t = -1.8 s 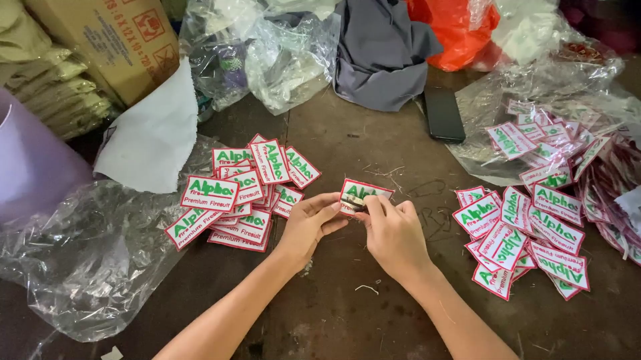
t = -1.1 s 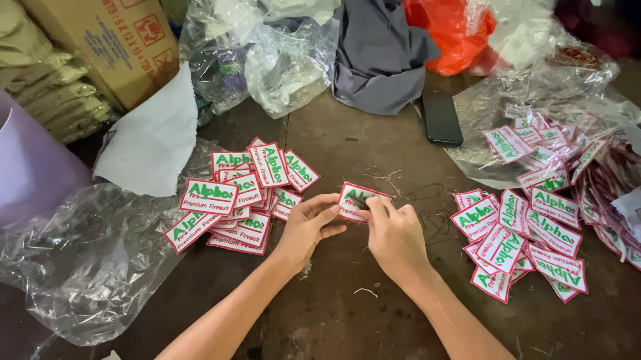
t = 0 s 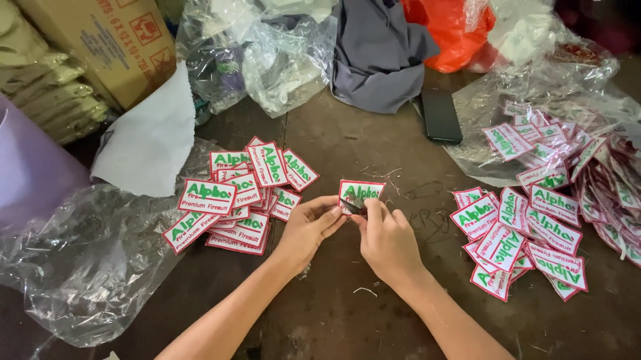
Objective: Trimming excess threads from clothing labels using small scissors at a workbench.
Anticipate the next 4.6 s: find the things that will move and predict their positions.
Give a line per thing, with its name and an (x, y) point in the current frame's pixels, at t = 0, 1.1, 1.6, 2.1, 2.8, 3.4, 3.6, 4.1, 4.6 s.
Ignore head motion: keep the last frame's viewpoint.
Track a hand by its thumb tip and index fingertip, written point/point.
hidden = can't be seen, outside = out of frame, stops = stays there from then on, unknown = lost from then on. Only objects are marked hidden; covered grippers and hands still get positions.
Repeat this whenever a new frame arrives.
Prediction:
white Alpha label with red border: (361, 197) (357, 193) (358, 194) (355, 190) (343, 195) (345, 203) (348, 212) (346, 203) (343, 206)
small thread snips with yellow handle: (357, 209) (355, 206) (361, 207) (397, 199) (362, 202) (363, 200) (367, 199) (383, 186) (357, 210)
left hand: (342, 210)/(346, 198) (338, 205)/(337, 191) (337, 207)/(334, 190) (335, 205)/(338, 190) (328, 196)/(330, 192) (339, 209)/(338, 196) (342, 215)/(345, 201) (333, 209)/(337, 196) (326, 210)/(328, 201)
right hand: (351, 219)/(366, 208) (352, 220)/(363, 211) (359, 215)/(365, 211) (376, 195)/(375, 202) (356, 212)/(366, 206) (355, 212)/(369, 204) (361, 209)/(371, 204) (381, 197)/(387, 193) (353, 219)/(364, 218)

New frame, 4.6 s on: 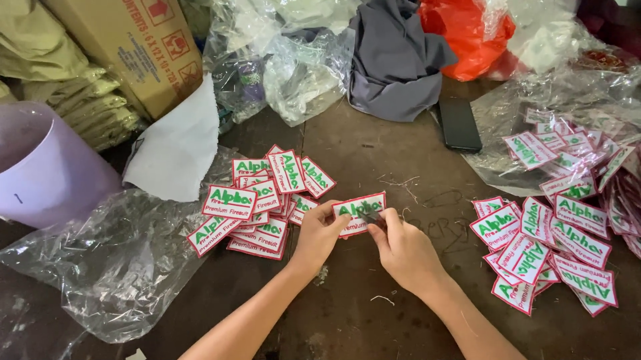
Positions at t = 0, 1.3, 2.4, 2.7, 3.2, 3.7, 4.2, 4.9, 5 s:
white Alpha label with red border: (360, 214) (356, 223) (350, 222) (359, 246) (365, 241) (365, 238) (357, 225) (362, 231) (360, 230)
small thread snips with yellow handle: (374, 218) (375, 216) (385, 213) (387, 217) (387, 217) (390, 216) (382, 212) (371, 206) (369, 207)
left hand: (343, 218)/(345, 209) (352, 213)/(350, 216) (344, 205)/(345, 209) (361, 228)/(364, 221) (361, 233)/(359, 219) (358, 230)/(358, 214) (350, 214)/(354, 204) (357, 219)/(359, 210) (356, 219)/(359, 209)
right hand: (370, 227)/(381, 226) (371, 229)/(383, 223) (382, 217)/(385, 218) (363, 224)/(368, 220) (362, 221)/(366, 211) (366, 218)/(367, 209) (383, 202)/(382, 211) (373, 210)/(371, 225) (372, 210)/(370, 226)

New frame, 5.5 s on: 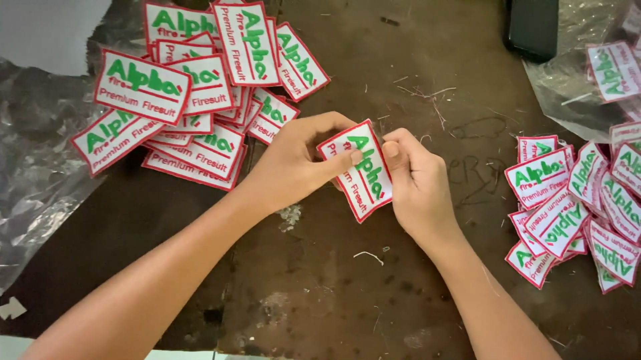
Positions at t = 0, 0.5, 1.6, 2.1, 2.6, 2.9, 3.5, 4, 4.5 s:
white Alpha label with red border: (359, 170) (358, 169) (360, 173) (342, 107) (349, 111) (357, 116) (362, 114) (368, 109) (377, 112)
small thread snips with yellow handle: (383, 137) (382, 135) (387, 136) (380, 145) (375, 154) (377, 149) (372, 148) (378, 150) (381, 147)
left hand: (357, 153)/(363, 134) (357, 155)/(365, 135) (359, 158)/(363, 139) (312, 104)/(319, 90) (340, 126)/(331, 94) (351, 137)/(352, 113) (350, 132)/(349, 116) (345, 123)/(355, 110) (339, 130)/(353, 126)
right hand: (388, 142)/(376, 167) (391, 142)/(375, 163) (399, 143)/(381, 160) (365, 159)/(387, 146) (361, 165)/(379, 162) (364, 162)/(382, 158) (366, 166)/(379, 162) (367, 165)/(382, 160) (367, 161)/(384, 159)

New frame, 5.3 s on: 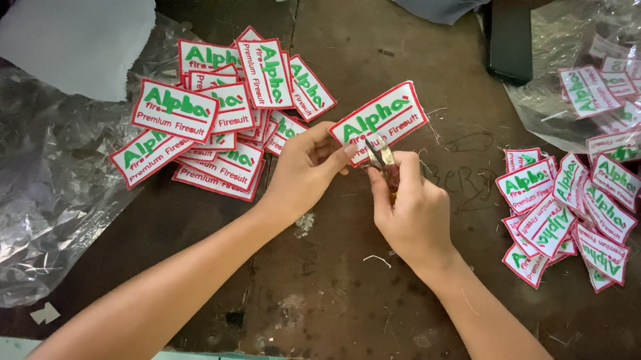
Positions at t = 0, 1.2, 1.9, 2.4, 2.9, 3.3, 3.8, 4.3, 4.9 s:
white Alpha label with red border: (380, 124) (380, 127) (378, 133) (387, 144) (379, 135) (383, 142) (382, 141) (376, 138) (368, 141)
small thread snips with yellow handle: (383, 158) (379, 157) (384, 155) (385, 155) (379, 156) (378, 159) (389, 158) (394, 161) (426, 167)
left hand: (355, 147)/(360, 133) (354, 151)/(362, 141) (353, 146)/(356, 139) (351, 144)/(359, 141) (343, 139)/(355, 137) (352, 148)/(364, 144) (346, 143)/(357, 139) (341, 139)/(351, 129) (341, 139)/(347, 128)
right hand: (372, 171)/(387, 167) (377, 172)/(384, 165) (379, 169)/(394, 161) (378, 170)/(393, 161) (375, 172)/(387, 165) (376, 176)/(386, 167) (382, 171)/(396, 163) (379, 173)/(399, 165) (401, 156)/(402, 153)

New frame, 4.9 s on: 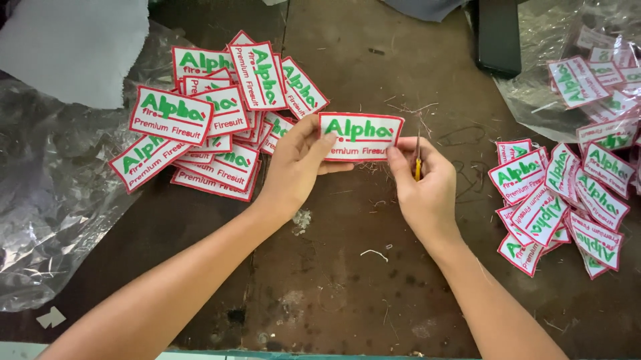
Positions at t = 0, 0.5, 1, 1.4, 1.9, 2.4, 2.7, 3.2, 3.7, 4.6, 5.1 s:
white Alpha label with red border: (360, 137) (336, 139) (329, 122) (344, 140) (327, 127) (350, 140) (317, 118) (328, 125) (327, 125) (335, 117) (332, 114)
small thread snips with yellow handle: (418, 160) (407, 162) (399, 149) (412, 163) (413, 162) (424, 157) (388, 157) (371, 158) (375, 161) (385, 151) (384, 149)
left hand: (333, 135)/(339, 125) (349, 154)/(337, 142) (349, 138)/(331, 131) (357, 162)/(344, 151) (344, 142)/(328, 128) (364, 169)/(356, 154) (338, 137)/(327, 123) (347, 148)/(336, 129) (342, 146)/(335, 134) (339, 149)/(342, 146) (336, 145)/(339, 143)
right hand: (393, 150)/(394, 147) (385, 155)/(396, 142) (386, 157)/(402, 142) (383, 157)/(381, 159) (387, 154)/(380, 155) (389, 152)/(388, 151) (372, 162)/(389, 156) (363, 168)/(381, 161) (369, 167)/(382, 166) (373, 163)/(393, 164) (374, 160)/(393, 164)

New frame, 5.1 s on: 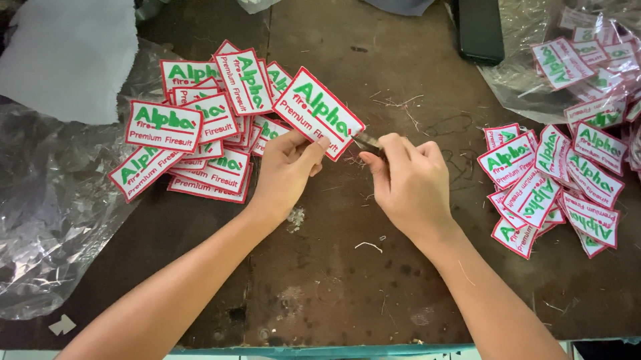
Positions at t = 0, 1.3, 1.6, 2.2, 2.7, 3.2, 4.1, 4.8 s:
small thread snips with yellow handle: (371, 144) (354, 157) (352, 157) (354, 158) (367, 144) (367, 145) (366, 149) (370, 145)
left hand: (324, 144)/(328, 141) (318, 134)/(324, 125) (317, 133)/(323, 123) (322, 135)/(328, 129) (325, 141)/(327, 133) (333, 153)/(333, 150) (329, 148)/(328, 156) (332, 147)/(331, 161)
right hand: (361, 155)/(381, 158) (349, 170)/(365, 163) (347, 172)/(364, 163) (350, 168)/(364, 167) (358, 156)/(377, 147) (358, 158)/(378, 150) (362, 161)/(378, 165) (361, 157)/(385, 158)

